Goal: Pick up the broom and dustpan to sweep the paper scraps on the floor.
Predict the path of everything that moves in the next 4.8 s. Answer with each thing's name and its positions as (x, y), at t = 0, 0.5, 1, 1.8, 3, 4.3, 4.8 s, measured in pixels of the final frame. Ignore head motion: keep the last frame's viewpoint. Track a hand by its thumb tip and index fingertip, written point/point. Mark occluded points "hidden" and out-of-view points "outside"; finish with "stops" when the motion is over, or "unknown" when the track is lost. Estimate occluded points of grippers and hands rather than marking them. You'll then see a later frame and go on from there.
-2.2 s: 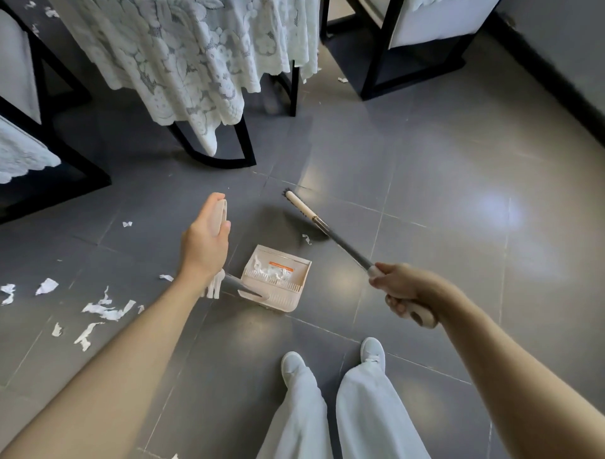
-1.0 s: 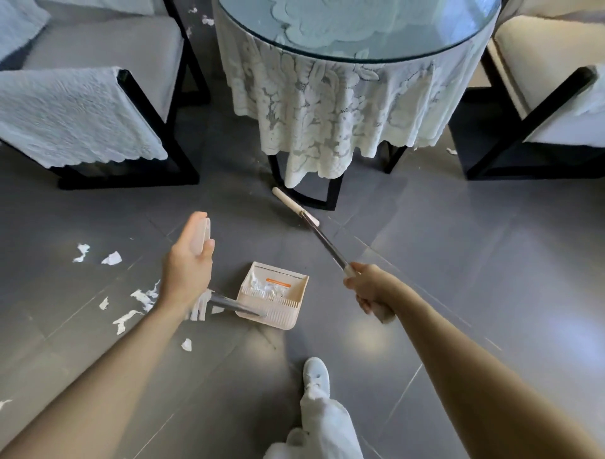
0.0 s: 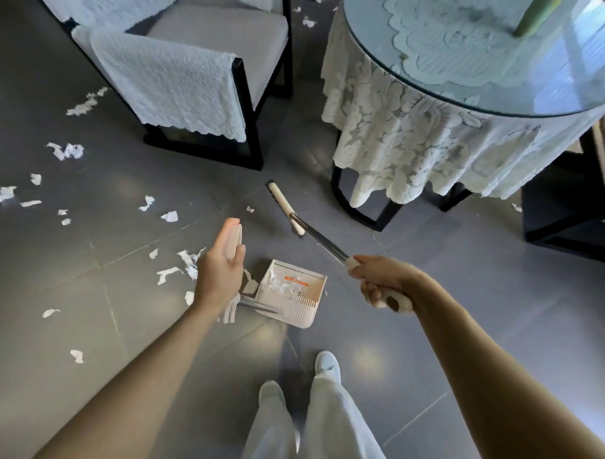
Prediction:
broom with beige head and metal pole: (327, 246) (320, 296) (243, 382) outside outside outside outside
beige long-handled dustpan: (285, 295) (229, 333) (148, 394) outside outside outside outside
left hand: (238, 246)/(239, 220) (174, 278)/(175, 251) (106, 306)/(113, 283) outside outside outside outside
right hand: (351, 273)/(345, 271) (344, 342)/(339, 334) (261, 416)/(261, 435) outside outside outside outside

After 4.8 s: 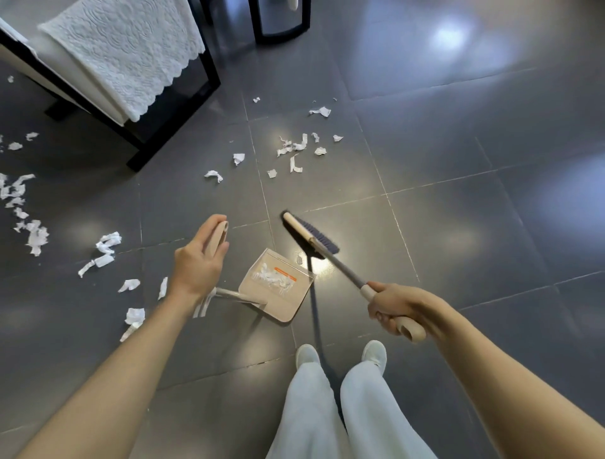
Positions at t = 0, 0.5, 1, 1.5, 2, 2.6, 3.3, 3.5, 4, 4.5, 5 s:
broom with beige head and metal pole: (344, 270) (342, 218) (363, 80) (337, 59) (316, 78) (321, 58) (359, 68) (365, 41) outside (358, 17) (360, 2)
beige long-handled dustpan: (270, 288) (270, 245) (296, 142) (281, 83) (268, 81) (279, 72) (325, 49) (332, 45) (333, 19) (319, 7) (319, 14)
torn white paper strips: (293, 146) (293, 146) (293, 146) (293, 146) (287, 66) hidden hidden hidden hidden hidden hidden
left hand: (224, 244)/(225, 219) (222, 202)/(221, 180) (240, 105)/(242, 75) (234, 64)/(235, 40) (224, 55)/(226, 35) (237, 37)/(243, 18) (292, 10)/outside (294, 3)/outside outside outside outside
right hand: (373, 311)/(357, 296) (385, 258)/(369, 241) (392, 108)/(379, 103) (362, 86)/(351, 85) (342, 97)/(329, 94) (360, 80)/(342, 72) (387, 82)/(375, 89) (402, 57)/(385, 53) (400, 9)/outside (382, 26)/(371, 33) (397, 11)/(381, 10)

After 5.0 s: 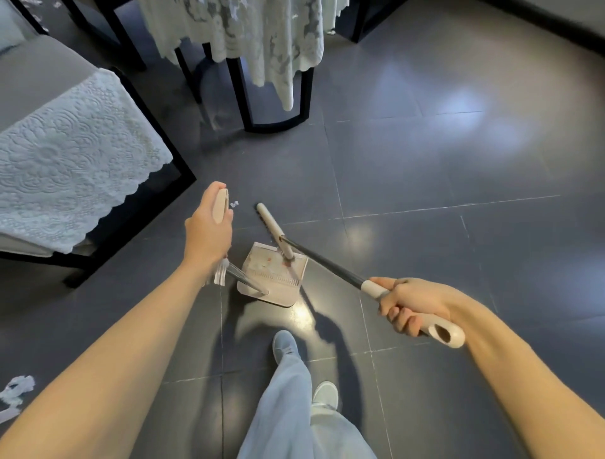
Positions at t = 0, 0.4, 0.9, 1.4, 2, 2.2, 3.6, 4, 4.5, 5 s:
broom with beige head and metal pole: (331, 267) (303, 256) (270, 206) (238, 157) (190, 163) (193, 138) (207, 224) (263, 241) (247, 303) (233, 281)
beige long-handled dustpan: (268, 276) (249, 282) (224, 240) (192, 198) (144, 189) (143, 178) (121, 240) (134, 291) (147, 343) (112, 392)
left hand: (225, 208)/(231, 190) (203, 213)/(205, 194) (171, 191)/(172, 170) (121, 152)/(118, 133) (101, 140)/(99, 120) (95, 131)/(95, 113) (67, 193)/(60, 167) (62, 242)/(58, 221) (66, 306)/(64, 281) outside
right hand: (381, 312)/(361, 281) (338, 300)/(322, 277) (313, 245)/(295, 221) (264, 183)/(254, 173) (225, 181)/(218, 172) (221, 160)/(216, 149) (238, 245)/(233, 237) (293, 273)/(283, 263) (264, 351)/(256, 331) (265, 319)/(258, 305)

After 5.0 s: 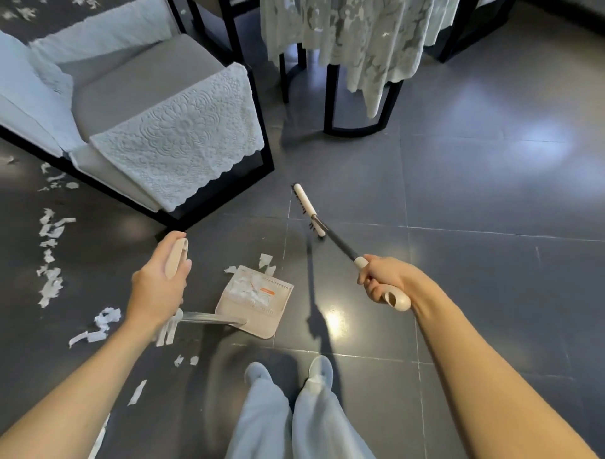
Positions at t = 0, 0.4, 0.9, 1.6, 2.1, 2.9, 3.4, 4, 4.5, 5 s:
broom with beige head and metal pole: (340, 244) (306, 258) (182, 311) (172, 310) (175, 317) (163, 337) (136, 404) outside outside outside
beige long-handled dustpan: (250, 304) (223, 316) (102, 368) (74, 355) (87, 335) (86, 347) (74, 382) outside outside outside
left hand: (181, 260)/(187, 237) (150, 282)/(153, 260) (40, 332)/(42, 310) (41, 301)/(38, 281) (60, 276)/(61, 259) (55, 281)/(57, 263) (24, 326)/(22, 310) outside outside outside
right hand: (368, 280)/(357, 270) (324, 289)/(321, 287) (190, 346)/(189, 337) (182, 347)/(187, 344) (182, 361)/(186, 355) (180, 381)/(178, 379) outside/(160, 446) outside outside outside

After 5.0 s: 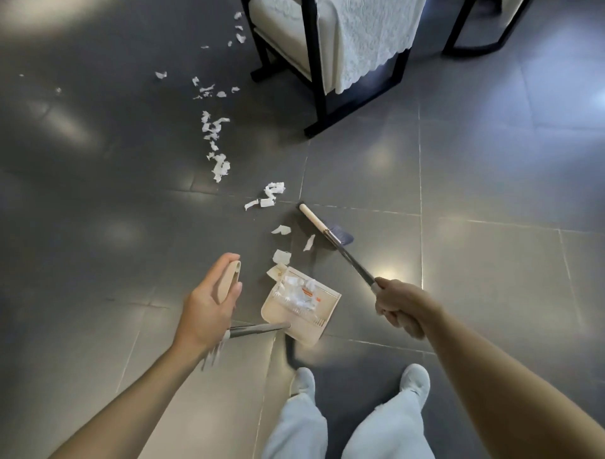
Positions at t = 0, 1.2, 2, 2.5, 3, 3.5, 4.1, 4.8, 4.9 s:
broom with beige head and metal pole: (353, 262) (220, 336) (135, 348) (67, 397) (103, 369) (56, 413) outside outside outside
beige long-handled dustpan: (296, 308) (53, 433) outside outside (37, 371) outside outside outside outside
squarish stained paper scrap: (277, 273) (277, 273) (89, 335) hidden hidden hidden hidden hidden hidden
left hand: (237, 283)/(243, 262) outside outside outside outside outside outside unknown
right hand: (383, 300)/(374, 293) (236, 374)/(230, 382) (140, 405)/(152, 374) outside/(80, 429) (102, 449)/(121, 397) outside/(59, 446) outside outside outside

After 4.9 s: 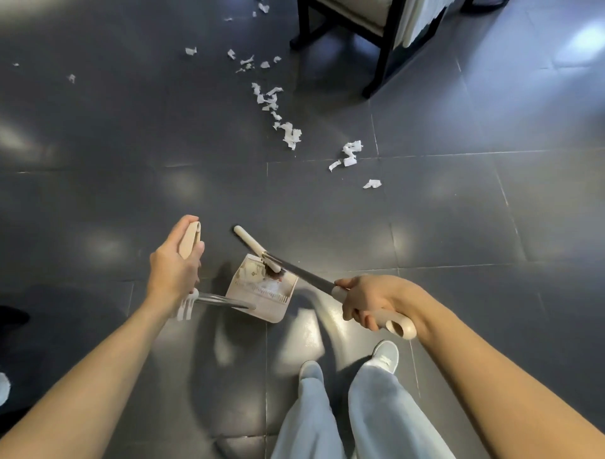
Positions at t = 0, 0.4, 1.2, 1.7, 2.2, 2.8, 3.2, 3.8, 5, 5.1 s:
broom with beige head and metal pole: (307, 276) (395, 175) (427, 132) (426, 72) (410, 89) (383, 24) outside (292, 31) outside outside
beige long-handled dustpan: (258, 291) (338, 205) (391, 120) (380, 96) (384, 80) (338, 44) (272, 33) (254, 36) outside outside
twisted white paper scrap: (349, 154) (349, 154) (349, 154) (393, 65) hidden hidden hidden hidden hidden hidden
clump of shredded white paper: (291, 135) (291, 135) (291, 135) (291, 135) (291, 135) (290, 82) outside (269, 24) hidden hidden
left hand: (197, 242)/(202, 222) (286, 169)/(297, 147) (368, 76)/(372, 58) (347, 62)/(352, 39) (355, 43)/(352, 28) (292, 20)/(289, 0) (234, 9)/outside (223, 5)/outside outside outside
right hand: (346, 309)/(330, 289) (421, 223)/(406, 203) (456, 161)/(440, 148) (450, 93)/(437, 90) (441, 102)/(421, 104) (416, 44)/(401, 38) (344, 19)/(333, 8) (311, 40)/(306, 50) outside outside

